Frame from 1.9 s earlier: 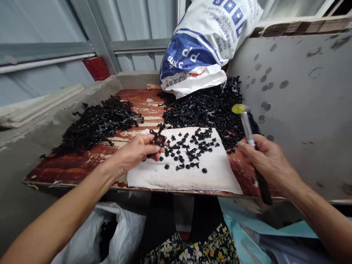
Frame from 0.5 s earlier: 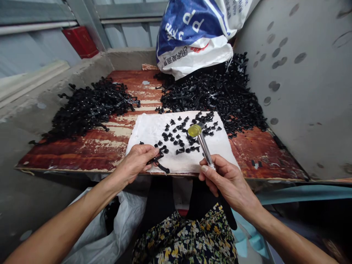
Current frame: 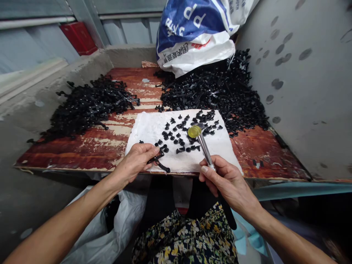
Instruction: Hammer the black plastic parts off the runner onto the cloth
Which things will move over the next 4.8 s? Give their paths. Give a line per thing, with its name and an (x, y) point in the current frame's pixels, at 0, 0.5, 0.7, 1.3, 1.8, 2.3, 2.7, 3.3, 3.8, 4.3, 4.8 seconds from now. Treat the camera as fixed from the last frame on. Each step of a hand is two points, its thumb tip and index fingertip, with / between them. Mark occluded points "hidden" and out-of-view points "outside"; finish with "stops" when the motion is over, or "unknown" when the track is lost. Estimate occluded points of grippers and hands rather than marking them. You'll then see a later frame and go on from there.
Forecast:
mallet with yellow and black tips: (209, 160) (208, 160) (206, 161) (193, 154) (188, 148) (191, 148) (178, 145) (201, 149) (205, 154) (205, 155) (187, 149)
black plastic runner with parts: (156, 157) (157, 158) (157, 159) (157, 159) (157, 159) (160, 162) (158, 156) (147, 144) stops
left hand: (197, 152)/(190, 158) (196, 150)/(190, 157) (195, 150)/(189, 158) (192, 151)/(188, 157) (193, 151)/(189, 159) (200, 156)/(193, 164) (194, 157)/(191, 156) (185, 142)/(180, 146) (185, 142)/(179, 144) (185, 142)/(180, 145) (185, 142)/(180, 142)
right hand: (232, 166)/(232, 170) (231, 168)/(231, 170) (230, 168)/(230, 171) (236, 170)/(221, 150) (236, 170)/(219, 148) (219, 158)/(213, 152) (204, 154)/(205, 156) (224, 155)/(226, 158) (228, 160)/(229, 164) (228, 162)/(229, 164) (228, 161)/(215, 143)

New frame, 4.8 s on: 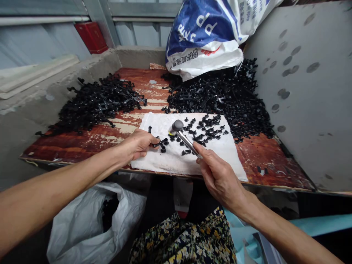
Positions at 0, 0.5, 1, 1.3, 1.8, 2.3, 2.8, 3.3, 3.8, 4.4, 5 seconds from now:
mallet with yellow and black tips: (194, 150) (188, 146) (184, 146) (212, 142) (215, 151) (215, 151) (214, 154) (197, 136) (191, 141) (189, 139) (189, 147)
black plastic runner with parts: (157, 142) (156, 143) (156, 142) (155, 144) (163, 146) (165, 146) (164, 147) (164, 146) (163, 147) (169, 150) (161, 149)
left hand: (191, 142)/(187, 142) (189, 144)/(186, 141) (191, 143)/(188, 143) (192, 139)/(187, 143) (201, 140)/(196, 146) (202, 139)/(197, 145) (200, 140)/(195, 145) (200, 141)/(197, 146) (198, 141)/(195, 146) (210, 144)/(200, 148) (201, 142)/(199, 148)
right hand: (234, 164)/(222, 146) (233, 161)/(218, 140) (234, 161)/(217, 140) (246, 155)/(239, 132) (250, 163)/(245, 147) (249, 163)/(244, 148) (248, 164)/(240, 147) (238, 156)/(225, 133) (239, 157)/(224, 137) (217, 152)/(219, 151) (218, 159)/(216, 160)

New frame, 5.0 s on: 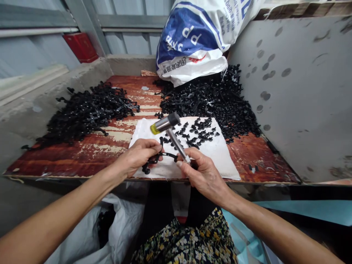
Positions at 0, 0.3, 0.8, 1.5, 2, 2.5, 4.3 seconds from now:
mallet with yellow and black tips: (183, 153) (206, 152) (210, 155) (210, 153) (209, 154) (193, 144) (233, 138)
black plastic runner with parts: (156, 157) (154, 151) (155, 148) (157, 145) (157, 146) (154, 146) hidden
left hand: (195, 147)/(194, 154) (192, 142)/(193, 149) (193, 144)/(192, 149) (196, 144)/(189, 147) (193, 144)/(191, 148) (195, 146)/(189, 147) (155, 82)/(154, 82)
right hand: (212, 163)/(211, 164) (230, 158)/(230, 163) (233, 162)/(233, 165) (232, 162)/(232, 167) (232, 163)/(232, 167) (229, 154)/(216, 138) (262, 140)/(263, 134)

